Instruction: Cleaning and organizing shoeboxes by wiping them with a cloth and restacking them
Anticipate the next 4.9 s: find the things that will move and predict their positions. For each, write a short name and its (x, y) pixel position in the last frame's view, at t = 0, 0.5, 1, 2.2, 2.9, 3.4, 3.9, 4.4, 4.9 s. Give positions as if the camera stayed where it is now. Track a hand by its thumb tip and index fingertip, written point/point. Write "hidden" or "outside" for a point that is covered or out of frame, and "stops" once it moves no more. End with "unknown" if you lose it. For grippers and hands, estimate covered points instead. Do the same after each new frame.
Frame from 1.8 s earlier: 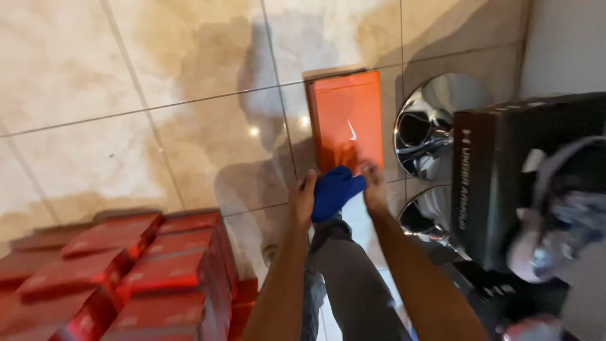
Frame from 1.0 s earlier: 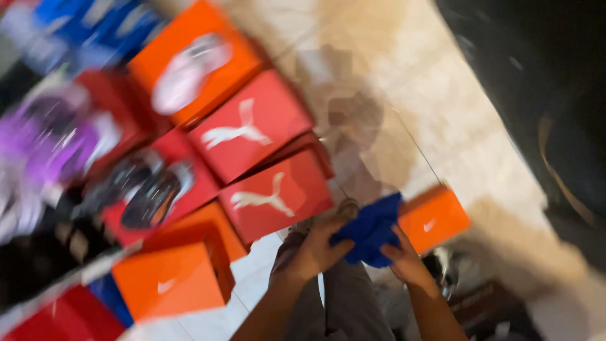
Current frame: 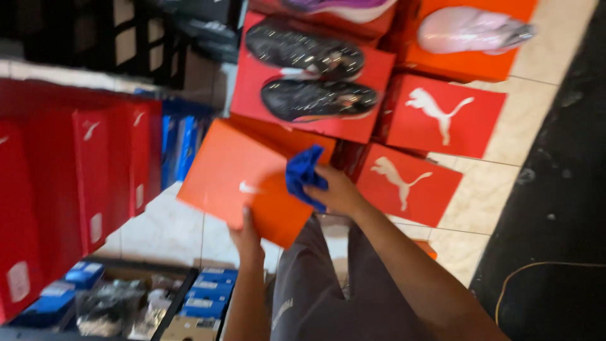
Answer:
blue cloth: (306, 177) (448, 252) (479, 125) (423, 76) (488, 90) (492, 167) (487, 226) (456, 125) (443, 89)
orange Nike shoebox: (251, 185) (448, 189) (468, 159) (468, 144) (469, 145) (467, 151) (469, 153) stops
left hand: (244, 197)/(228, 205) (405, 204)/(373, 179) (402, 160)/(387, 152) (422, 156)/(390, 158) (422, 156)/(391, 158) (422, 157)/(391, 161) (424, 152)/(393, 158) (407, 176)/(401, 165) (411, 169)/(408, 165)
right hand: (301, 189)/(303, 170) (450, 254)/(451, 240) (467, 161)/(460, 139) (440, 84)/(428, 76) (502, 103)/(492, 95) (503, 147)/(476, 151) (484, 212)/(473, 209) (463, 142)/(448, 128) (459, 111)/(445, 96)

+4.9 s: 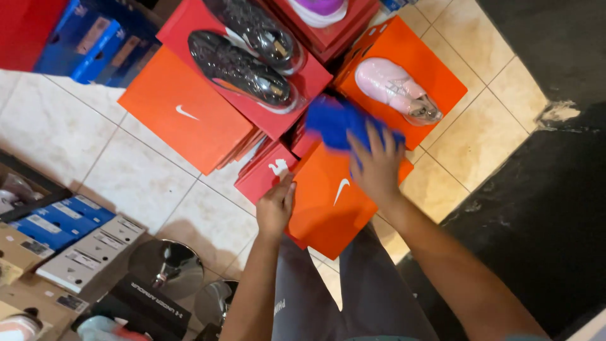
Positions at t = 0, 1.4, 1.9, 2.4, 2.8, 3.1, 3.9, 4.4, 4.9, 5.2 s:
blue cloth: (348, 127) (299, 229) (324, 239) (374, 217) (337, 222) (271, 192) (273, 180) (294, 149) (310, 239) (249, 190)
orange Nike shoebox: (341, 191) (338, 178) (337, 177) (339, 177) (330, 175) (342, 179) (332, 186) (330, 184) (324, 182) (329, 180)
left hand: (293, 184)/(295, 180) (293, 180)/(304, 155) (288, 180)/(303, 156) (288, 181)/(301, 154) (317, 240)/(316, 205) (284, 215)/(271, 199) (278, 181)/(278, 188) (303, 158)/(301, 156) (305, 242)/(299, 244) (262, 197)/(249, 187)
right hand: (354, 154)/(346, 133) (309, 240)/(304, 237) (330, 245)/(334, 229) (371, 197)/(359, 196) (362, 236)/(345, 223) (343, 200)/(356, 168) (333, 186)/(370, 139) (335, 184)/(372, 137) (333, 183)/(374, 137) (337, 182)/(377, 137)

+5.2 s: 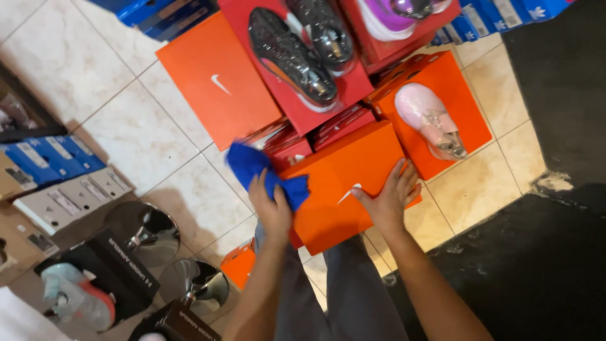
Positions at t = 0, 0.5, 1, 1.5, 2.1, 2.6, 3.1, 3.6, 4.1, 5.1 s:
blue cloth: (265, 177) (382, 118) (380, 161) (389, 141) (307, 266) (353, 178) (327, 150) (376, 258) (419, 243) (409, 247)
orange Nike shoebox: (348, 188) (347, 201) (349, 195) (347, 188) (349, 190) (350, 186) (337, 181) (380, 212) (364, 227) (384, 226)
left hand: (276, 187)/(266, 174) (405, 125)/(403, 111) (309, 177)/(301, 162) (308, 170)/(299, 164) (310, 169)/(302, 160) (366, 222)/(370, 189) (354, 140)/(334, 130) (390, 246)/(395, 215) (424, 249)/(440, 231) (416, 264)/(428, 241)
right hand: (352, 192)/(403, 159) (350, 197)/(396, 162) (342, 196)/(361, 163) (382, 153)/(386, 140) (318, 251)/(316, 245) (381, 200)/(375, 182) (363, 205)/(403, 163) (424, 288)/(441, 250) (435, 288)/(445, 269) (442, 294)/(447, 266)

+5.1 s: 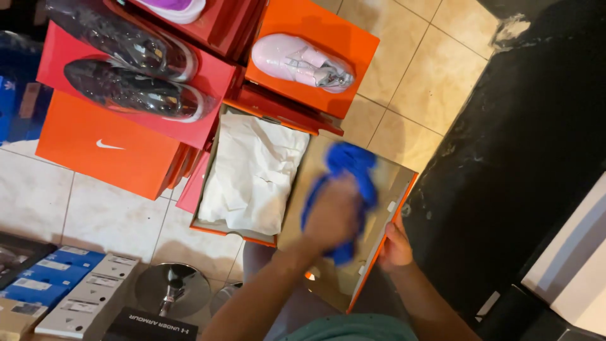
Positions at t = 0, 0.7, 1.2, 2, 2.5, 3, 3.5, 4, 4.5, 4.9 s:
blue cloth: (343, 197) (343, 185) (354, 218) (353, 230) (351, 238) (356, 225) (283, 221) (240, 275) (273, 310) (321, 322)
orange Nike shoebox: (294, 197) (295, 197) (296, 198) (297, 199) (297, 197) (297, 196) (271, 203) (249, 175) (235, 249) (266, 312)
left hand: (356, 209)/(357, 181) (362, 195)/(365, 174) (368, 232)/(372, 212) (350, 261)/(361, 226) (347, 278)/(360, 253) (361, 247)/(365, 231) (270, 227)/(262, 207) (222, 249)/(221, 249) (241, 285)/(251, 282) (294, 324)/(297, 311)
right hand: (392, 224)/(391, 193) (394, 223)/(389, 196) (396, 227)/(388, 210) (397, 230)/(386, 216) (393, 233)/(373, 208) (400, 228)/(383, 214) (318, 242)/(341, 203) (264, 148)/(273, 110) (276, 224)/(237, 187) (273, 304)/(233, 281)

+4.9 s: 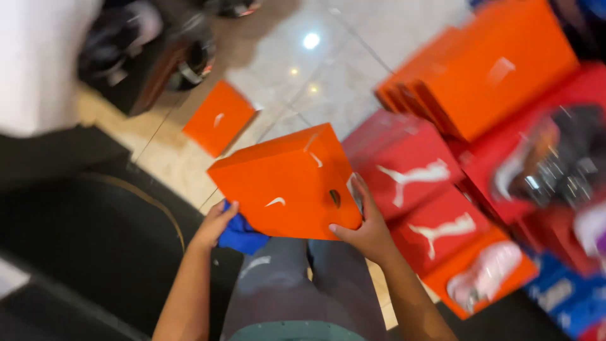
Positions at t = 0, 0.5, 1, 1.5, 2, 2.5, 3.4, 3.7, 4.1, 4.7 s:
blue cloth: (241, 233) (214, 207) (200, 162) (199, 165) (201, 165) (199, 166) (473, 158) (494, 110) (469, 106) (503, 144)
orange Nike shoebox: (284, 188) (225, 159) (213, 118) stops
orange Nike shoebox: (497, 71) (497, 71) (497, 71) (497, 71) (497, 71) (497, 71) (497, 71) (500, 70) (481, 62) (515, 60)
left hand: (244, 201)/(244, 196) (209, 183)/(209, 184) (199, 143)/(196, 145) (197, 145)/(196, 149) (198, 145)/(196, 149) (194, 155)/(193, 157) (418, 89)/(407, 81) (456, 75)/(441, 59) (473, 58)/(448, 40) (482, 80)/(457, 60)
right hand: (330, 229)/(352, 180) (249, 157)/(250, 133) (230, 119)/(243, 101) (231, 119)/(244, 101) (234, 119)/(245, 101) (248, 149)/(255, 133) (467, 158)/(478, 162) (482, 101)/(498, 116) (467, 97)/(479, 108) (487, 150)/(516, 150)

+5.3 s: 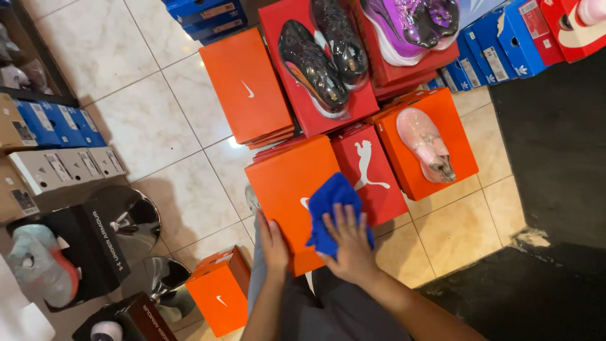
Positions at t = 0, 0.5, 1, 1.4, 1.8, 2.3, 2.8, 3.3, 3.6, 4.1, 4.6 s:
blue cloth: (337, 213) (266, 181) (255, 151) (244, 156) (288, 152) (289, 179) (268, 182) (297, 207) (343, 187) (361, 206) (373, 208)
orange Nike shoebox: (299, 204) (320, 205) (317, 213) (321, 215) (317, 212) (318, 203) (325, 198) (322, 199) (319, 198) (310, 195) (296, 201)
left hand: (274, 222)/(258, 211) (276, 223)/(271, 214) (270, 223)/(258, 211) (275, 223)/(263, 210) (273, 219)/(259, 204) (274, 216)/(266, 202) (284, 220)/(275, 208) (286, 222)/(267, 197) (283, 218)/(264, 198) (283, 216)/(261, 195) (276, 210)/(253, 189)
right hand: (315, 250)/(323, 211) (265, 219)/(255, 179) (245, 157)/(260, 157) (238, 157)/(247, 159) (285, 185)/(278, 150) (285, 213)/(280, 183) (261, 212)/(260, 171) (286, 240)/(291, 206) (317, 209)/(338, 180) (341, 216)/(365, 203) (369, 202)/(364, 202)

